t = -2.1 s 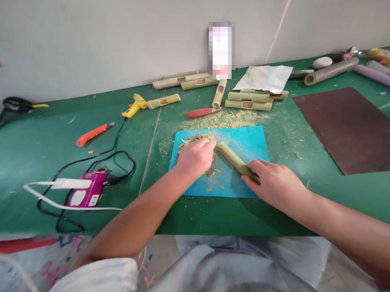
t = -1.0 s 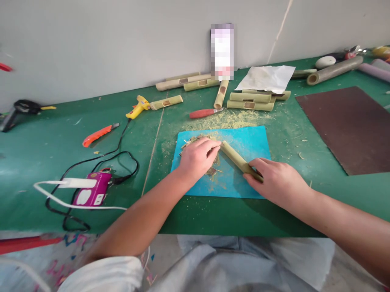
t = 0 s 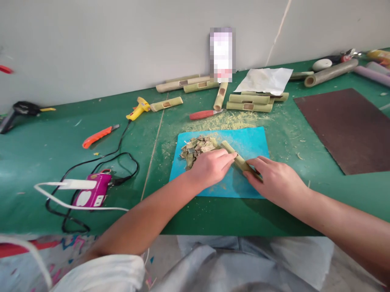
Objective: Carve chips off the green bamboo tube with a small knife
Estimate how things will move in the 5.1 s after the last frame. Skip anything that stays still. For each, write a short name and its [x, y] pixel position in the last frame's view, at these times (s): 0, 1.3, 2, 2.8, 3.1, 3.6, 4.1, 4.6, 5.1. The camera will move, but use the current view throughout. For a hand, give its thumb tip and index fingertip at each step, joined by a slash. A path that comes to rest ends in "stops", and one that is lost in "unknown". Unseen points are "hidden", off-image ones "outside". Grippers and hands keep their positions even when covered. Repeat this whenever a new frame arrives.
left hand: [231, 156]/[233, 152] [224, 151]/[226, 147] [223, 150]/[226, 147] [224, 150]/[225, 148] [224, 151]/[225, 149] [224, 151]/[225, 150] [227, 156]/[228, 154] [233, 163]/[235, 160] [223, 150]/[224, 148]
right hand: [246, 171]/[249, 170] [247, 171]/[249, 170] [246, 172]/[248, 169] [246, 174]/[247, 169] [246, 174]/[247, 169] [246, 175]/[247, 170] [246, 175]/[249, 169] [245, 173]/[254, 176] [246, 171]/[251, 170]

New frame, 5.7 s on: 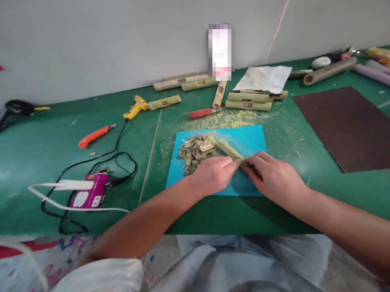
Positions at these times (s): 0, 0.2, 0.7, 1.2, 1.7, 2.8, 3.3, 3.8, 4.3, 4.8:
left hand: [233, 165]/[237, 159] [223, 151]/[225, 147] [229, 158]/[232, 153] [225, 151]/[225, 147] [222, 147]/[224, 143] [219, 144]/[223, 139] [223, 147]/[226, 143] [223, 149]/[227, 144] [218, 143]/[221, 137] [222, 148]/[224, 143]
right hand: [248, 167]/[247, 166] [250, 164]/[249, 166] [247, 169]/[250, 168] [247, 170]/[249, 169] [246, 172]/[245, 166] [246, 174]/[243, 160] [247, 175]/[242, 161] [247, 176]/[242, 162] [249, 171]/[244, 158] [248, 173]/[242, 158]

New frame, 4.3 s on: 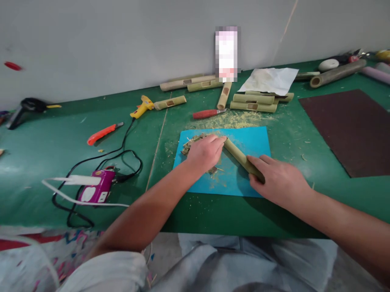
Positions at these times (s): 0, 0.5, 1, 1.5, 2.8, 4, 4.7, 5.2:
left hand: [223, 143]/[225, 138] [226, 149]/[229, 144] [227, 149]/[228, 145] [227, 150]/[229, 148] [231, 156]/[234, 151] [229, 153]/[232, 147] [229, 154]/[232, 150] [234, 160]/[239, 156]
right hand: [254, 173]/[248, 160] [252, 175]/[246, 160] [251, 176]/[246, 159] [250, 176]/[245, 159] [251, 176]/[254, 174] stops

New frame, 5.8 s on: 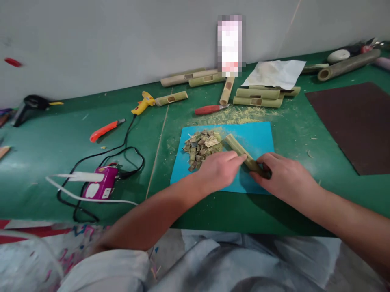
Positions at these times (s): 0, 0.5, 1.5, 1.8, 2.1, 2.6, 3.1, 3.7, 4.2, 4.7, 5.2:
left hand: [236, 158]/[241, 153] [233, 150]/[236, 144] [236, 154]/[243, 149] [238, 154]/[244, 151] [238, 154]/[243, 149] [235, 152]/[239, 146] [230, 147]/[235, 142] [230, 148]/[235, 142] [231, 149]/[235, 144] [232, 149]/[236, 144] [230, 147]/[233, 142]

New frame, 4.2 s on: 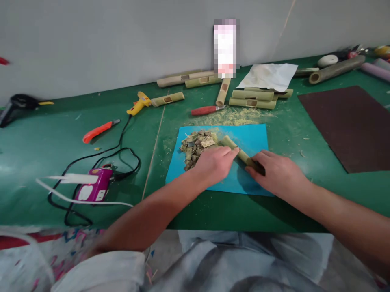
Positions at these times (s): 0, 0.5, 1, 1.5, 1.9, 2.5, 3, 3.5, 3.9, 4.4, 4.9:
small carving knife: hidden hidden hidden hidden hidden hidden hidden [223, 137] [219, 144] [220, 144] [228, 143]
left hand: [229, 149]/[233, 144] [229, 149]/[233, 144] [227, 147]/[230, 142] [229, 147]/[233, 142] [232, 149]/[235, 145] [230, 147]/[232, 143] [229, 147]/[231, 142] [226, 142]/[230, 138] [224, 144]/[229, 136] [223, 144]/[228, 139] [226, 146]/[230, 148]

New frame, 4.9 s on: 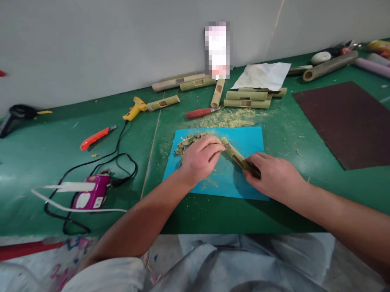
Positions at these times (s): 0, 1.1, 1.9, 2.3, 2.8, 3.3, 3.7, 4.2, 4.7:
small carving knife: [222, 146] hidden hidden hidden hidden hidden hidden [214, 146] [214, 146]
left hand: [220, 149]/[224, 150] [229, 152]/[231, 147] [228, 152]/[230, 148] [227, 151]/[229, 146] [226, 150]/[227, 146] [226, 153]/[229, 146] [223, 152]/[228, 145] [216, 145]/[223, 143] [219, 144]/[223, 145]

